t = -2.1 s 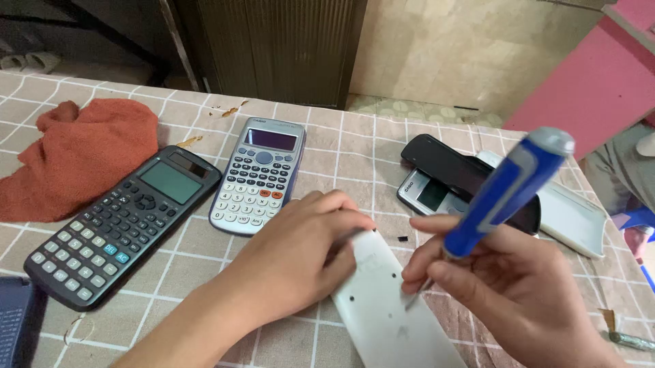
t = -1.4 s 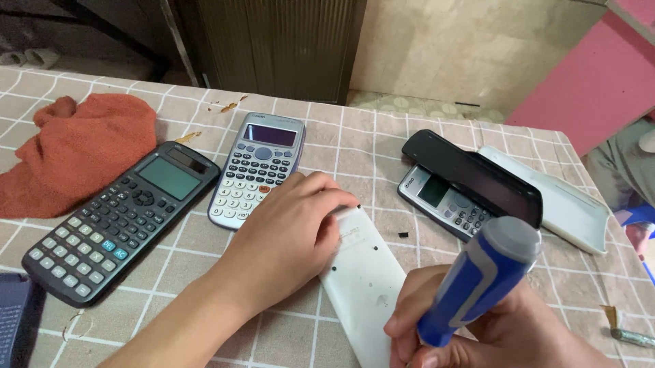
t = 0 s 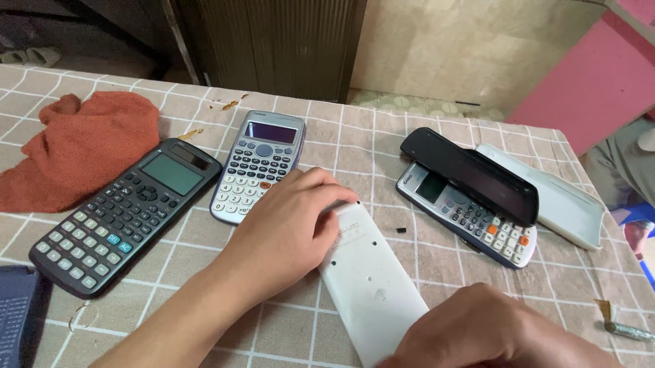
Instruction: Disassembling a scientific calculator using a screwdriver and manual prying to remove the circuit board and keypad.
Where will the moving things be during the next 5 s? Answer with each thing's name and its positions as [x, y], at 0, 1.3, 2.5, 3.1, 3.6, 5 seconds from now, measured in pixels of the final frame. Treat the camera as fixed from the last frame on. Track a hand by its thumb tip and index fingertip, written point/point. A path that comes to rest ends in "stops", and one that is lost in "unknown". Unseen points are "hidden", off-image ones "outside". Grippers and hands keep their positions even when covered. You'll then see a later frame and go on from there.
blue-handled screwdriver: hidden [473, 363] [467, 334] [500, 356] [463, 348] [441, 260]
right hand: outside outside outside/[383, 351] [455, 345]/[381, 324] [445, 356]/[361, 333] [428, 329]/[402, 275]

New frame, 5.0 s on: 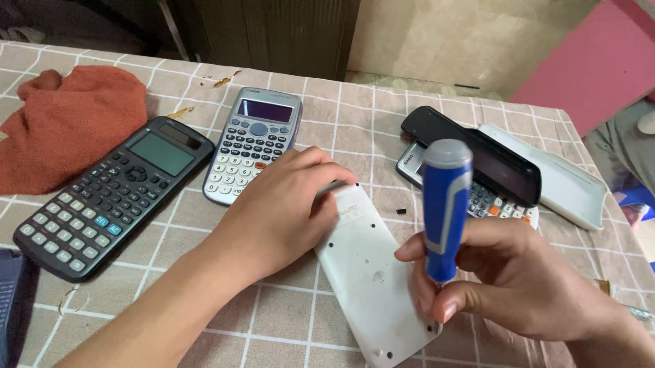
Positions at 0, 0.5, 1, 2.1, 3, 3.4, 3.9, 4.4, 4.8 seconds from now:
blue-handled screwdriver: [443, 240] [446, 244] [490, 293] [400, 186] stops
white calculator back cover: [370, 271] [370, 271] [371, 271] [383, 270] [370, 263] [423, 194] [472, 166] [464, 170] [461, 172]
black calculator front housing with keys: hidden hidden hidden hidden [339, 288] [372, 276] [378, 272] stops
left hand: [327, 198]/[352, 185] [328, 198]/[352, 185] [329, 199]/[353, 185] [332, 209]/[345, 193] [317, 177]/[346, 178] [329, 170]/[346, 168] [355, 212]/[355, 186] [354, 220]/[352, 195] [358, 221]/[353, 199]
right hand: [429, 309]/[403, 256] [427, 309]/[403, 263] [458, 312]/[433, 294] [420, 228]/[412, 205] [370, 319]/[373, 214] [426, 247]/[443, 158] [455, 200]/[482, 144] [447, 206]/[465, 158] [444, 211]/[463, 163]

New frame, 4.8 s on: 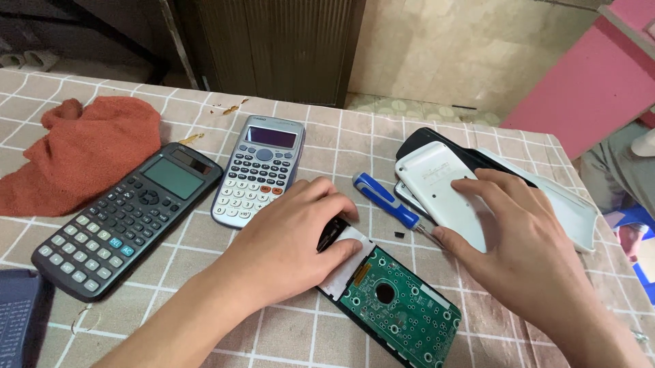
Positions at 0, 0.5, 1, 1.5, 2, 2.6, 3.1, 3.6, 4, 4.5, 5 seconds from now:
tiny black plastic piece: [399, 234] [399, 234] [399, 234] [399, 234] [399, 234] [401, 251] [403, 250] [405, 255] hidden hidden hidden
left hand: [358, 244]/[353, 222] [364, 255]/[354, 228] [363, 246]/[354, 231] [369, 248]/[354, 227] [370, 247]/[353, 225] [367, 244]/[354, 227] [369, 246]/[354, 227] [370, 246]/[355, 224] [367, 248]/[356, 226] [379, 290]/[382, 240] [345, 353]/[403, 263]
right hand: [441, 233]/[457, 187] [448, 219]/[460, 183] [438, 251]/[438, 241] [383, 314]/[369, 248] [408, 246]/[398, 230] [410, 251]/[402, 251] [422, 244]/[415, 247] [406, 263]/[392, 252] [393, 274]/[380, 266] [394, 267]/[388, 257] [410, 248]/[399, 244]

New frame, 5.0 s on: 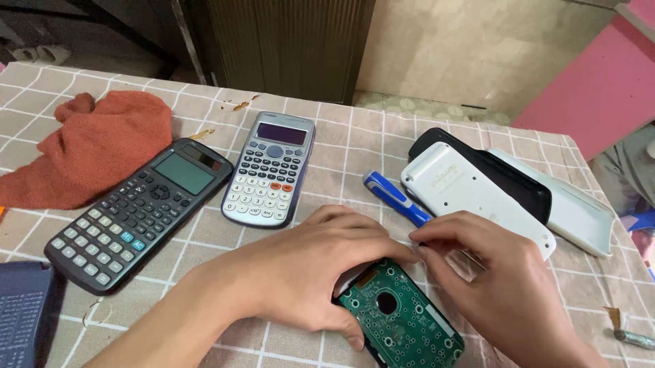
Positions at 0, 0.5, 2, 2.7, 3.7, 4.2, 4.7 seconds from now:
green circuit board: [399, 317] [399, 317] [406, 320] [422, 367] hidden hidden hidden
LCD panel with ribbon cable: [350, 276] [350, 276] [350, 265] [349, 257] [360, 243] [361, 231] [318, 286]
left hand: [357, 353]/[416, 264] [361, 351]/[419, 253] [344, 325]/[407, 247] [341, 282]/[394, 251] [347, 256]/[381, 232] [356, 202]/[379, 182] [367, 298]/[363, 294]
right hand: [424, 249]/[412, 244] [413, 257]/[409, 251] [417, 291]/[412, 276] [439, 363]/[438, 355] [425, 312]/[413, 282] [421, 272]/[415, 256] [416, 262]/[416, 254]

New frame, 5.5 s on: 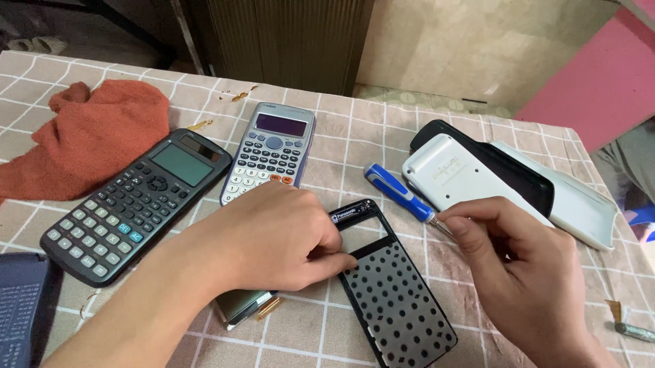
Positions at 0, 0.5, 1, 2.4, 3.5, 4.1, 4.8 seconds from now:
grey dotted rubber keypad membrane: [398, 305] [398, 305] [400, 303] [401, 306] [458, 313] [483, 270] [454, 233]
left hand: [352, 264]/[296, 273] [337, 289]/[330, 263] [344, 268]/[341, 258] [373, 264]/[379, 266] [390, 243]/[388, 250] [353, 195]/[365, 194] [352, 203]/[356, 190]
right hand: [455, 220]/[447, 221] [486, 240]/[479, 232] [411, 260]/[406, 250] [394, 283]/[389, 246] [503, 289]/[478, 305] [517, 217]/[509, 249] [479, 205]/[459, 200]

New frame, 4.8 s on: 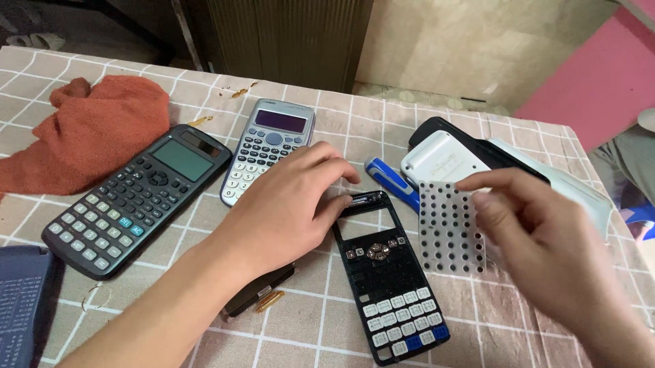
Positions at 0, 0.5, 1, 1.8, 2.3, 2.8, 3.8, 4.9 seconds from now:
black calculator front housing with keys: [389, 276] [389, 276] [389, 277] [388, 283] [385, 281] [385, 290] [385, 246] [414, 214]
grey dotted rubber keypad membrane: [451, 227] [450, 212] [450, 212] [450, 212] [450, 212] [450, 212] [450, 212] hidden
left hand: [351, 199]/[356, 186] [350, 203]/[357, 185] [347, 199]/[359, 197] [353, 218]/[364, 208] [353, 213]/[365, 196] [360, 225]/[367, 202] [342, 183]/[344, 159] [347, 155]/[334, 133]
right hand: [477, 201]/[457, 196] [429, 245]/[412, 240] [425, 249]/[421, 238] [423, 248]/[417, 248] [420, 250]/[417, 249] [423, 246]/[419, 245] [423, 250]/[431, 196] [405, 272]/[439, 188]

